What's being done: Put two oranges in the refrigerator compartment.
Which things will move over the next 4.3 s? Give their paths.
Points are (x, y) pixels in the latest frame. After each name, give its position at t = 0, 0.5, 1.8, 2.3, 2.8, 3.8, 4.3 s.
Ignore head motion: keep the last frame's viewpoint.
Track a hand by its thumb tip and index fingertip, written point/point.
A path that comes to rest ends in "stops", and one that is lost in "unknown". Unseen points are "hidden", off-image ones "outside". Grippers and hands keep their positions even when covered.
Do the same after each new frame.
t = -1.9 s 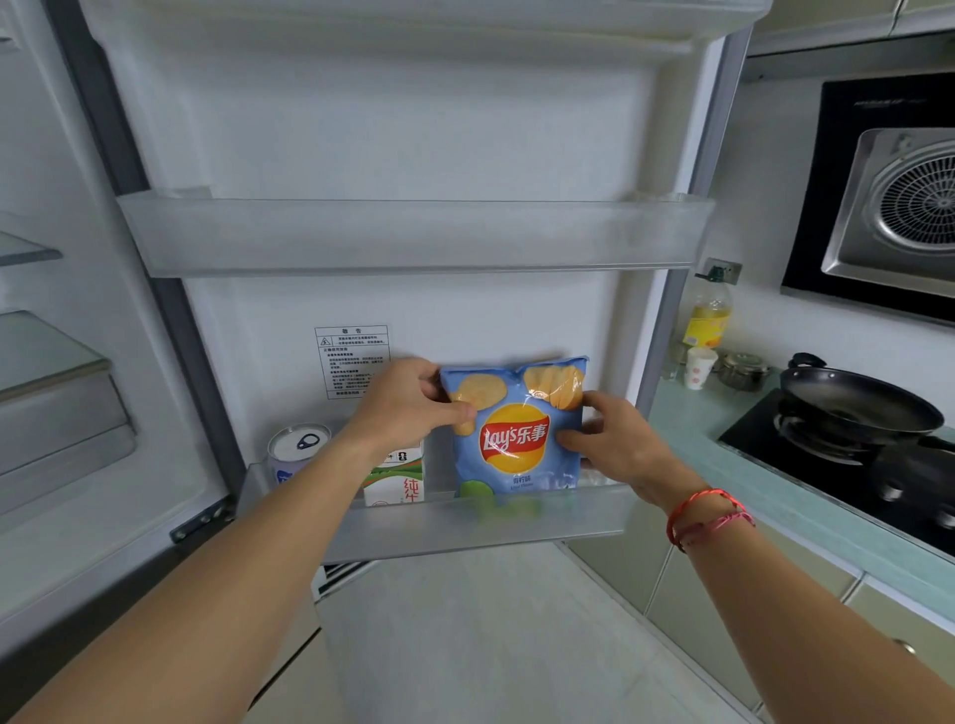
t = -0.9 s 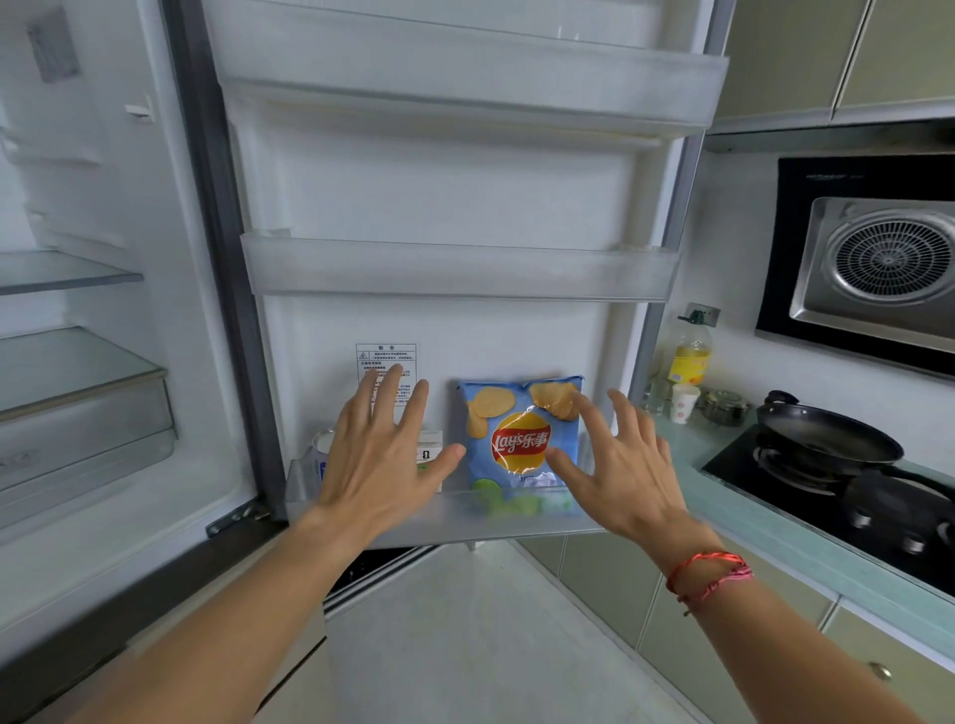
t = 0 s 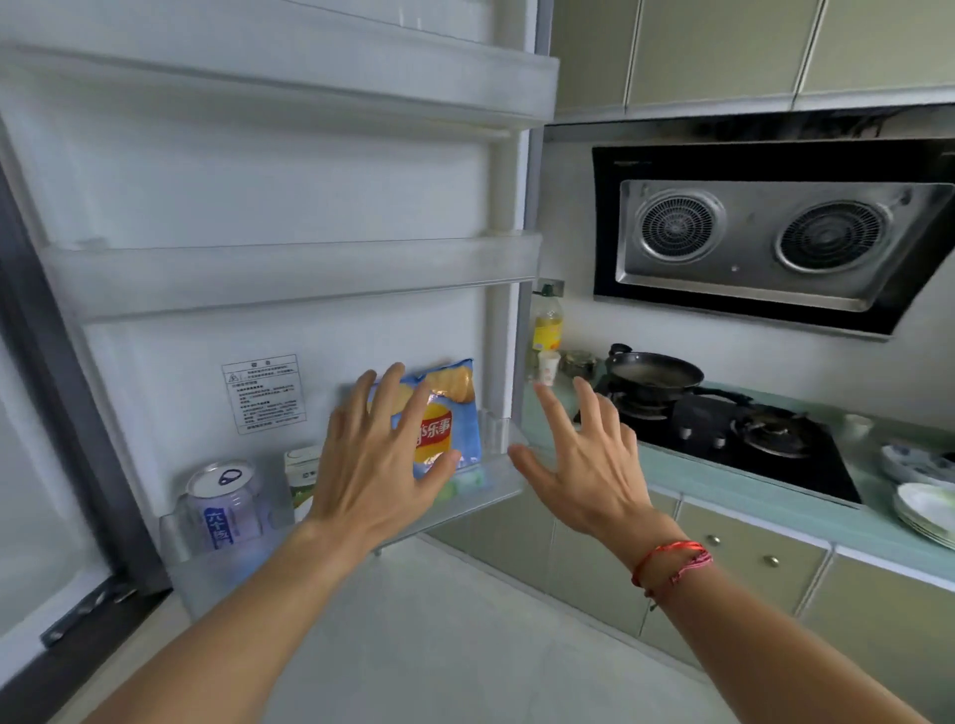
left hand: (450, 450)/(423, 395) (744, 530)/(713, 450) outside outside outside outside outside
right hand: (516, 443)/(542, 380) (841, 569)/(908, 498) unknown

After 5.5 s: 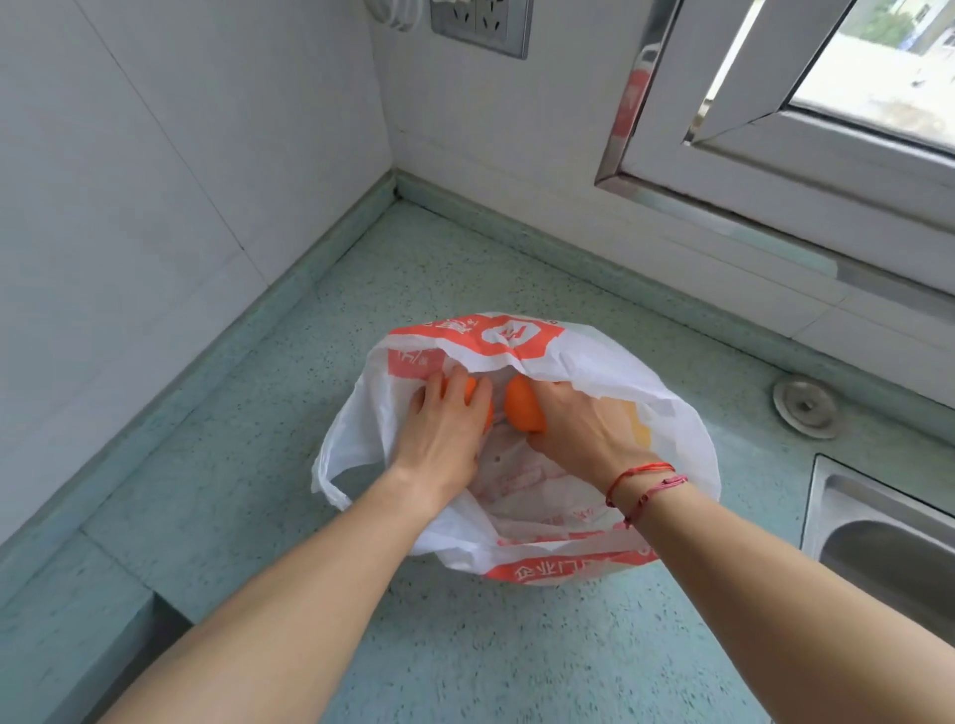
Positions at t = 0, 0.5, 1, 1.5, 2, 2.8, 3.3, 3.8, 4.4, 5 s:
orange: (472, 400) (462, 429) (429, 445) (634, 396) hidden hidden hidden hidden hidden hidden
orange: (528, 403) (541, 435) (701, 443) outside hidden hidden hidden hidden hidden hidden
left hand: (457, 439)/(477, 388) (453, 467)/(470, 397) (467, 521)/(458, 357) (632, 520)/(735, 251) unknown
right hand: (535, 427)/(527, 380) (560, 482)/(535, 394) (685, 555)/(709, 358) outside unknown

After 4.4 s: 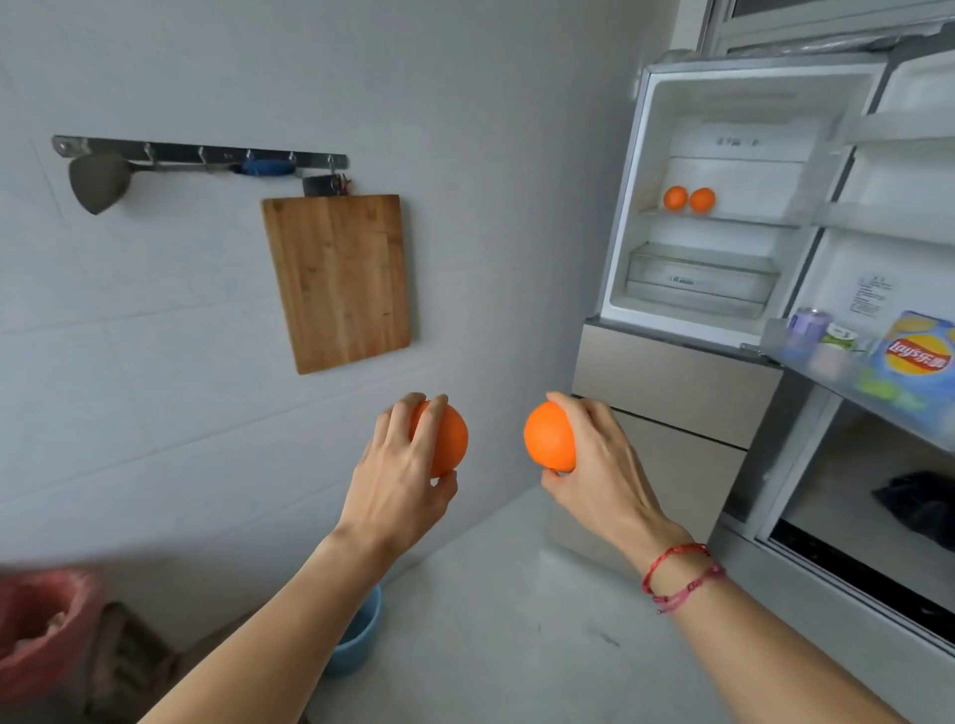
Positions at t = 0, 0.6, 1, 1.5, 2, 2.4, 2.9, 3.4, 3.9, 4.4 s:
orange: (436, 437) (499, 376) (552, 337) (604, 309) (646, 275) (667, 224) (675, 189) (680, 196) (675, 206) (679, 207)
orange: (554, 436) (592, 375) (623, 333) (669, 306) (703, 271) (717, 226) (722, 187) (713, 186) (697, 204) (698, 203)
left hand: (453, 478)/(440, 397) (514, 393)/(508, 337) (557, 345)/(559, 300) (611, 314)/(613, 276) (655, 277)/(653, 242) (666, 228)/(669, 199) (675, 193)/(677, 166) (679, 197)/(682, 175) (674, 203)/(673, 189) (676, 203)/(677, 189)
right hand: (553, 472)/(551, 397) (588, 395)/(592, 340) (612, 344)/(622, 300) (655, 315)/(671, 276) (691, 278)/(706, 246) (705, 236)/(718, 204) (710, 197)/(723, 166) (702, 194)/(717, 166) (689, 211)/(698, 188) (691, 208)/(700, 186)

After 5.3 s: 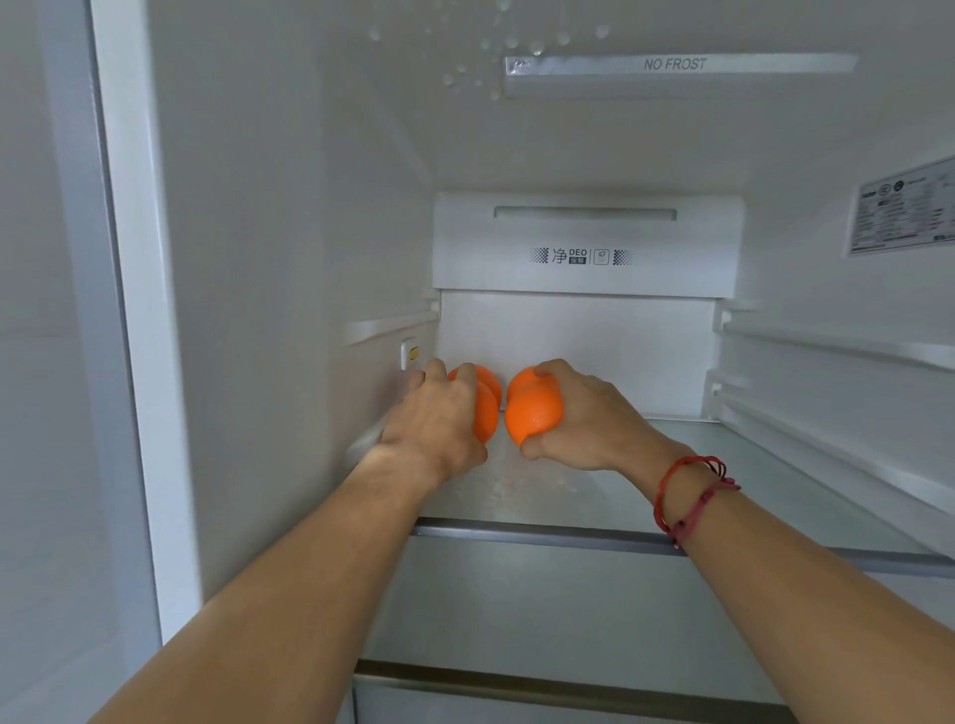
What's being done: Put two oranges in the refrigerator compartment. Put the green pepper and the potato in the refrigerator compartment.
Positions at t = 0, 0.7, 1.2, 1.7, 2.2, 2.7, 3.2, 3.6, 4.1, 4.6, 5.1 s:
left hand: (475, 448)/(467, 371) (514, 423)/(475, 341) (539, 491)/(472, 386) (567, 613)/(489, 468) outside/(422, 677) unknown
right hand: (521, 451)/(533, 369) (528, 441)/(560, 353) (585, 508)/(625, 372) (643, 592)/(687, 427) outside/(801, 670) unknown

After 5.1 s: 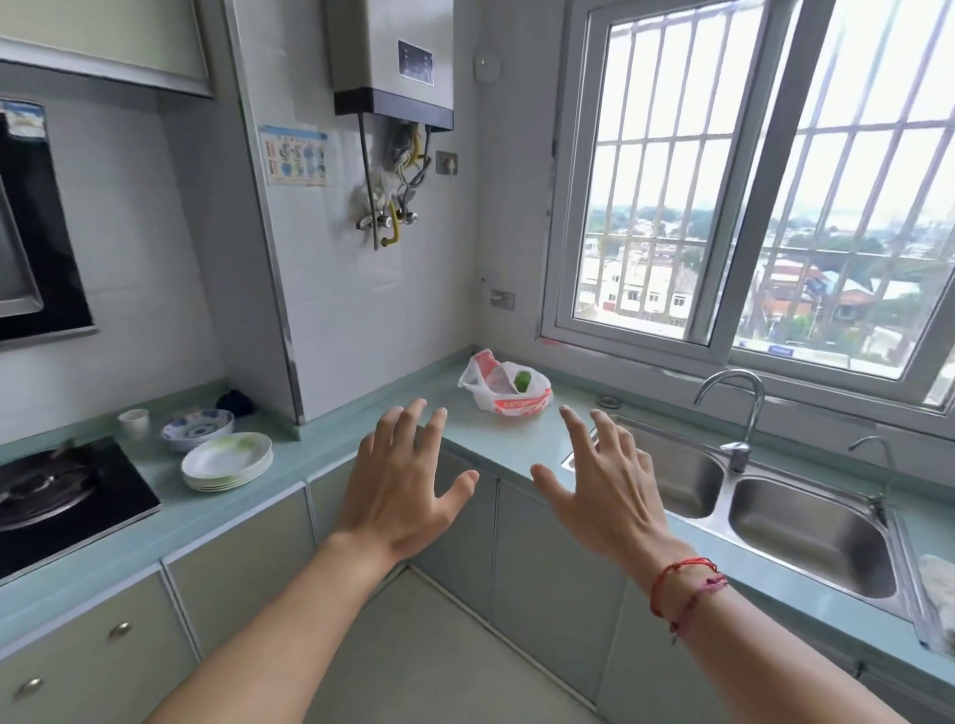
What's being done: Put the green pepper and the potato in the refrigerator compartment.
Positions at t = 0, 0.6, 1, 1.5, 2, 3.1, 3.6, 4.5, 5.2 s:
green bell pepper: (522, 381) (522, 381) (522, 381) (522, 381) (522, 381) (522, 381) (529, 376) (518, 379) (511, 330)
yellow potato: hidden hidden hidden (528, 383) (528, 383) (528, 377) (537, 381) (531, 388) (544, 335)
left hand: (470, 471)/(436, 420) (449, 407)/(431, 380) (462, 384)/(449, 364) (492, 361)/(481, 347) (492, 360)/(485, 350) (503, 365)/(515, 356) (520, 379)/(534, 369) (511, 375)/(521, 373) (506, 340)/(513, 320)
right hand: (537, 463)/(566, 402) (498, 397)/(521, 364) (499, 379)/(519, 354) (526, 356)/(541, 340) (517, 360)/(530, 347) (527, 375)/(526, 373) (532, 375)/(536, 373) (531, 390)/(533, 382) (542, 341)/(543, 324)

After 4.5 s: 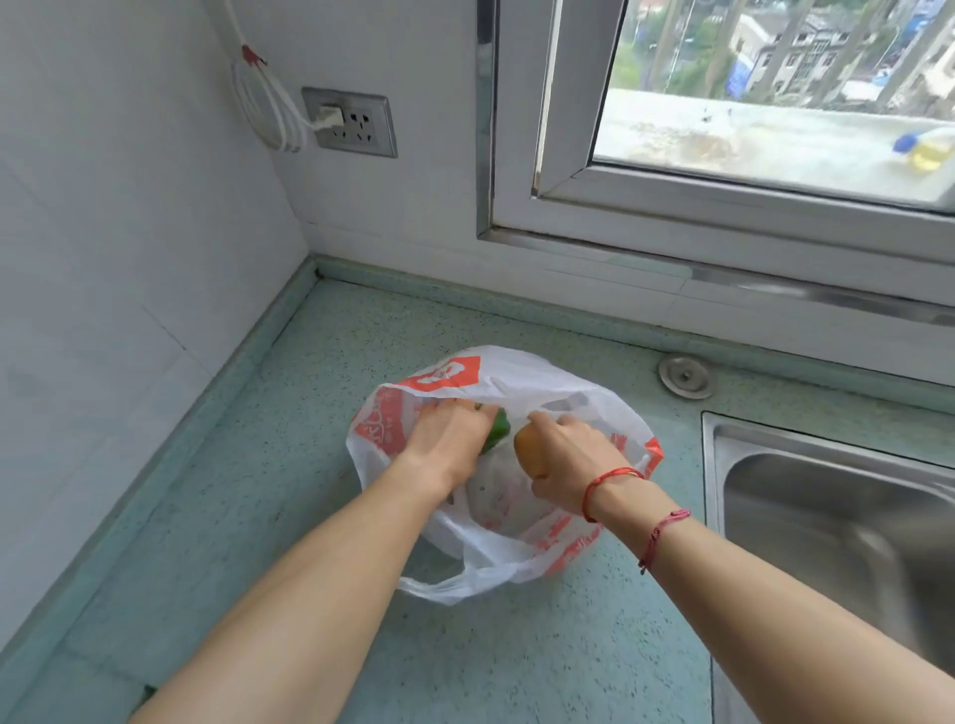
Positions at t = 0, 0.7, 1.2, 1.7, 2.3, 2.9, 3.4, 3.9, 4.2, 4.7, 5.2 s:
green bell pepper: (489, 427) (494, 448) (571, 415) (926, 362) hidden hidden hidden hidden hidden hidden hidden
yellow potato: (534, 448) (668, 432) (793, 397) outside hidden hidden hidden hidden hidden hidden hidden
left hand: (470, 434)/(492, 404) (483, 519)/(491, 400) (549, 510)/(582, 370) (841, 463)/outside unknown
right hand: (543, 476)/(535, 431) (690, 507)/(668, 387) (836, 489)/(824, 323) outside unknown

